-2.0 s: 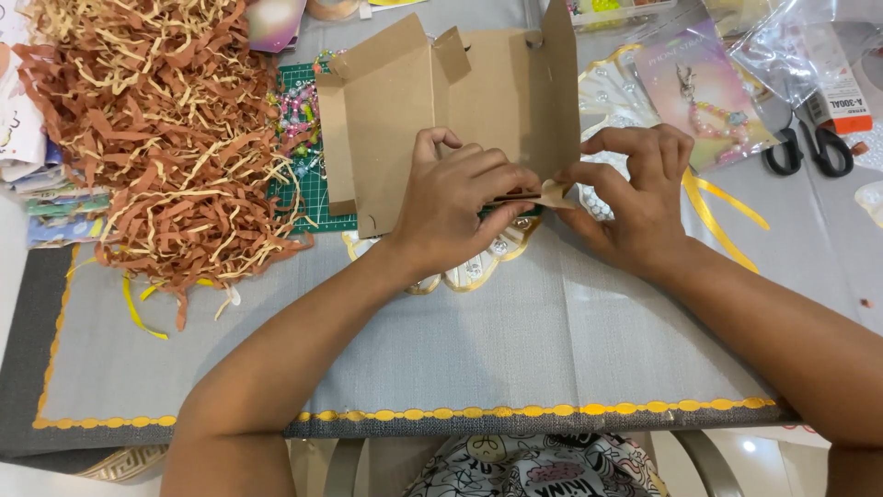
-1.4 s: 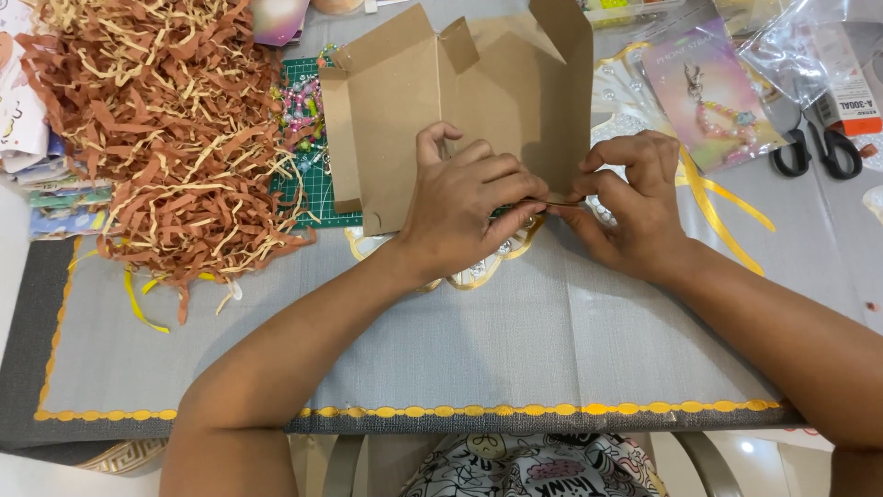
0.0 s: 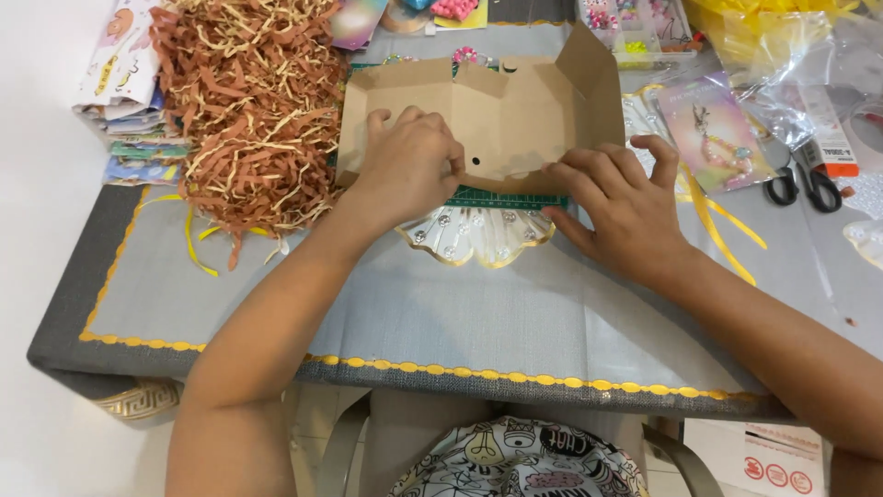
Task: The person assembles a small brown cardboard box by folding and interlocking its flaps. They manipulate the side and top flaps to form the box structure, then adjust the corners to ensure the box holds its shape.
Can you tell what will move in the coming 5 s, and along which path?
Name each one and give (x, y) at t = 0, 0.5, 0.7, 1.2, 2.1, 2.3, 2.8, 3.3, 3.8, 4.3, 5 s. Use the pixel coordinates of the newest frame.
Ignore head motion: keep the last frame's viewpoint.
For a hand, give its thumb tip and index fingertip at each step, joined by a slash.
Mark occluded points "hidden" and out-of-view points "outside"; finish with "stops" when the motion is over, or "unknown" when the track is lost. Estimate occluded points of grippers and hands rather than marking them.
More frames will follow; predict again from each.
small brown cardboard box: (490, 127) (520, 114) stops
left hand: (449, 179)/(453, 179) (509, 164)/(518, 170) (496, 153)/(510, 164) (520, 173)/(524, 173) (532, 182)/(533, 186) (531, 181)/(532, 185) (530, 186)/(532, 188) (531, 188)/(544, 173) (531, 184)/(545, 166) (531, 183)/(545, 161) (529, 184)/(546, 157)
right hand: (544, 198)/(551, 168) (553, 175)/(554, 190) (547, 181)/(553, 202) (546, 186)/(545, 196) (540, 190)/(540, 195) (539, 192)/(539, 196) (537, 194)/(547, 214) (538, 199)/(547, 216) (536, 190)/(539, 200) (538, 188)/(541, 204) (543, 189)/(553, 202)

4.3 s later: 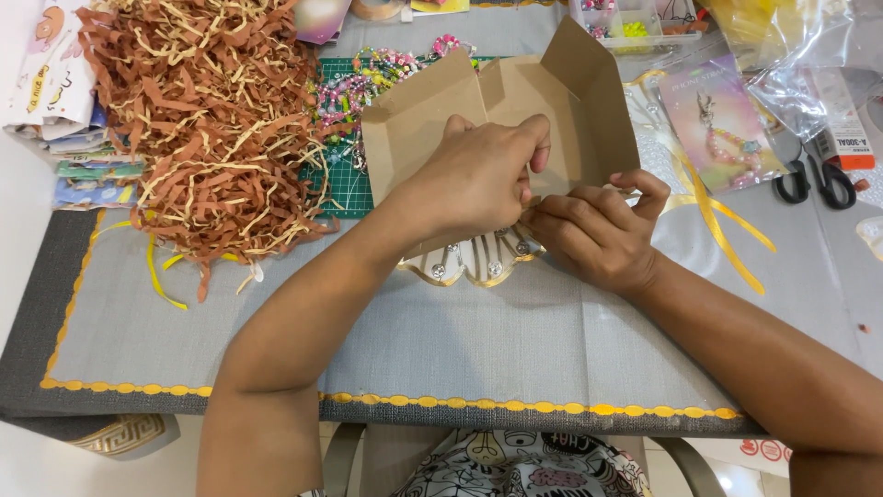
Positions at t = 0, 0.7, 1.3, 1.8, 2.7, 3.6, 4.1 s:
small brown cardboard box: (513, 113) (509, 113) (514, 115) (513, 114) (515, 115) (529, 131) (505, 138)
left hand: (521, 193)/(537, 169) (520, 194)/(537, 165) (528, 199)/(546, 172) (521, 197)/(540, 171) (528, 195)/(540, 186) (481, 198)/(491, 203) (407, 121)/(416, 128)
right hand: (530, 203)/(533, 219) (535, 203)/(546, 216) (538, 203)/(548, 231) (547, 204)/(554, 220) (536, 198)/(549, 198) (544, 210)/(565, 185) (669, 113)/(637, 99)

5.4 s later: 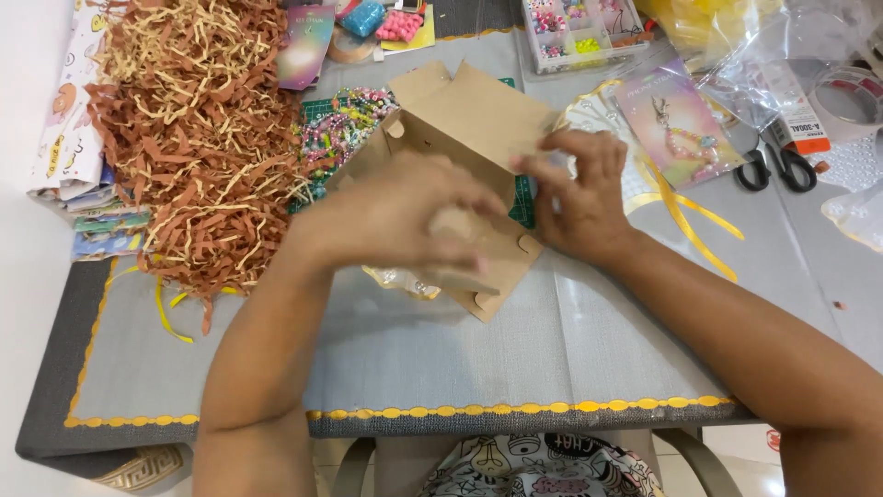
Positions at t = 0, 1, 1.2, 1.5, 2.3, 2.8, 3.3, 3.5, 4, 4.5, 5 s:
small brown cardboard box: (448, 166) (456, 162) (458, 163) (462, 145) (461, 149) (453, 150) (474, 136) (480, 136) (474, 138) stops
left hand: (480, 271)/(504, 219) (414, 202)/(416, 172) (421, 204)/(419, 177) (428, 214)/(439, 202) (419, 221)/(435, 207) (437, 215)/(451, 210) (504, 184)/(502, 181) (497, 189)/(496, 194) (503, 186)/(507, 190) (509, 194)/(513, 190) (497, 185)/(500, 187)
right hand: (556, 175)/(518, 162) (504, 258)/(473, 210) (492, 268)/(481, 230) (497, 211)/(498, 207) (502, 203)/(517, 170) (498, 192)/(502, 186) (520, 183)/(522, 186) (514, 184)/(516, 188) (508, 185)/(518, 187) (518, 182)/(543, 214) (528, 188)/(540, 222)

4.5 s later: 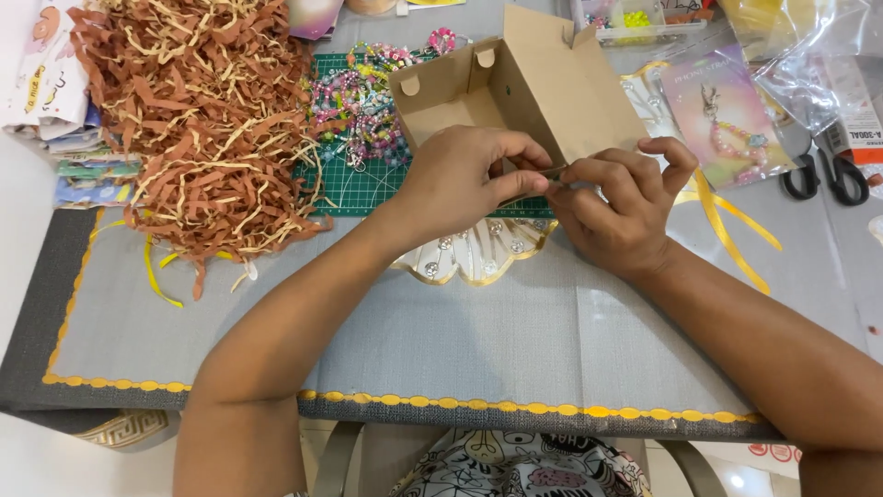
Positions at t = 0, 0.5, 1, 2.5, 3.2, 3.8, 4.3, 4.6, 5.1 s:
small brown cardboard box: (508, 110) (508, 109) (507, 107) (515, 107) (513, 108) (526, 112) stops
left hand: (542, 178)/(547, 173) (528, 167)/(532, 169) (530, 176)/(534, 177) (541, 181)/(550, 179) (519, 185)/(529, 177) (512, 195)/(525, 185) (530, 198)/(540, 180) (527, 172)/(530, 171) (529, 172)/(523, 174)
right hand: (552, 165)/(576, 203) (564, 174)/(571, 212) (560, 179)/(562, 214) (563, 169)/(569, 202) (542, 163)/(556, 160) (543, 171)/(565, 180) (550, 162)/(561, 181) (536, 172)/(559, 148) (543, 169)/(564, 172)

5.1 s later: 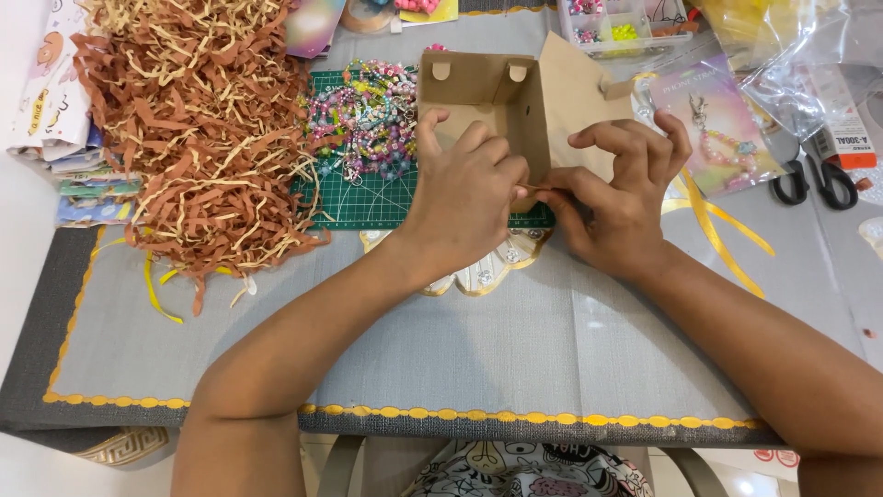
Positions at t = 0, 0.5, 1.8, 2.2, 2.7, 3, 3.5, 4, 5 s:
left hand: (522, 183)/(516, 185) (535, 186)/(533, 164) (478, 194)/(473, 198) (489, 207)/(481, 201) (471, 196)/(466, 181) (446, 187)/(462, 191) (460, 203)/(472, 203) (459, 194)/(464, 195) (475, 216)/(485, 222)
right hand: (535, 180)/(556, 183) (539, 177)/(548, 175) (528, 188)/(541, 172) (553, 176)/(532, 190) (575, 155)/(554, 153) (593, 168)/(552, 166) (599, 162)/(554, 165) (592, 152)/(552, 159) (507, 223)/(529, 215)

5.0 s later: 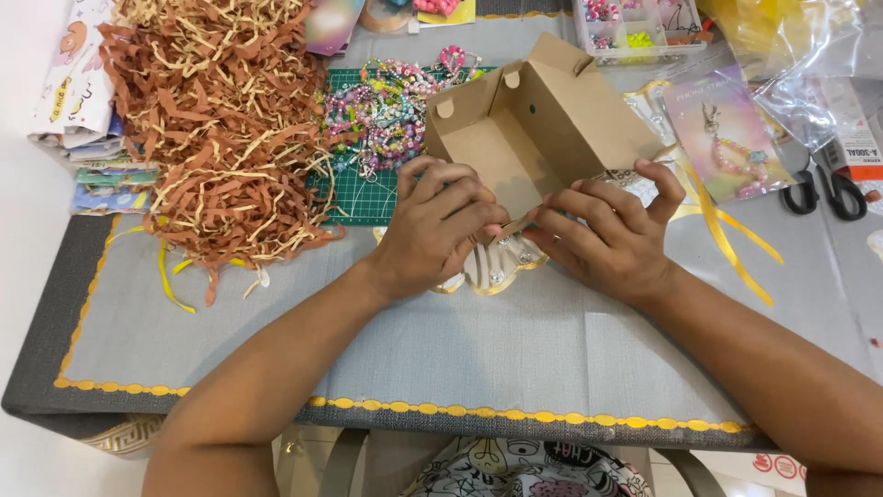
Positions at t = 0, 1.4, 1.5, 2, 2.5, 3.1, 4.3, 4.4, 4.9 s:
left hand: (491, 216)/(500, 222) (506, 216)/(505, 220) (504, 214)/(505, 220) (506, 214)/(502, 218) (505, 214)/(503, 220) (533, 256)/(525, 214) (500, 208)/(490, 202) (504, 211)/(495, 203) (466, 196)/(473, 203)
right hand: (522, 224)/(544, 216) (539, 229)/(547, 253) (544, 222)/(547, 254) (536, 220)/(537, 239) (537, 223)/(539, 244) (539, 212)/(538, 231) (548, 192)/(557, 189) (543, 194)/(553, 190) (528, 194)/(550, 191)

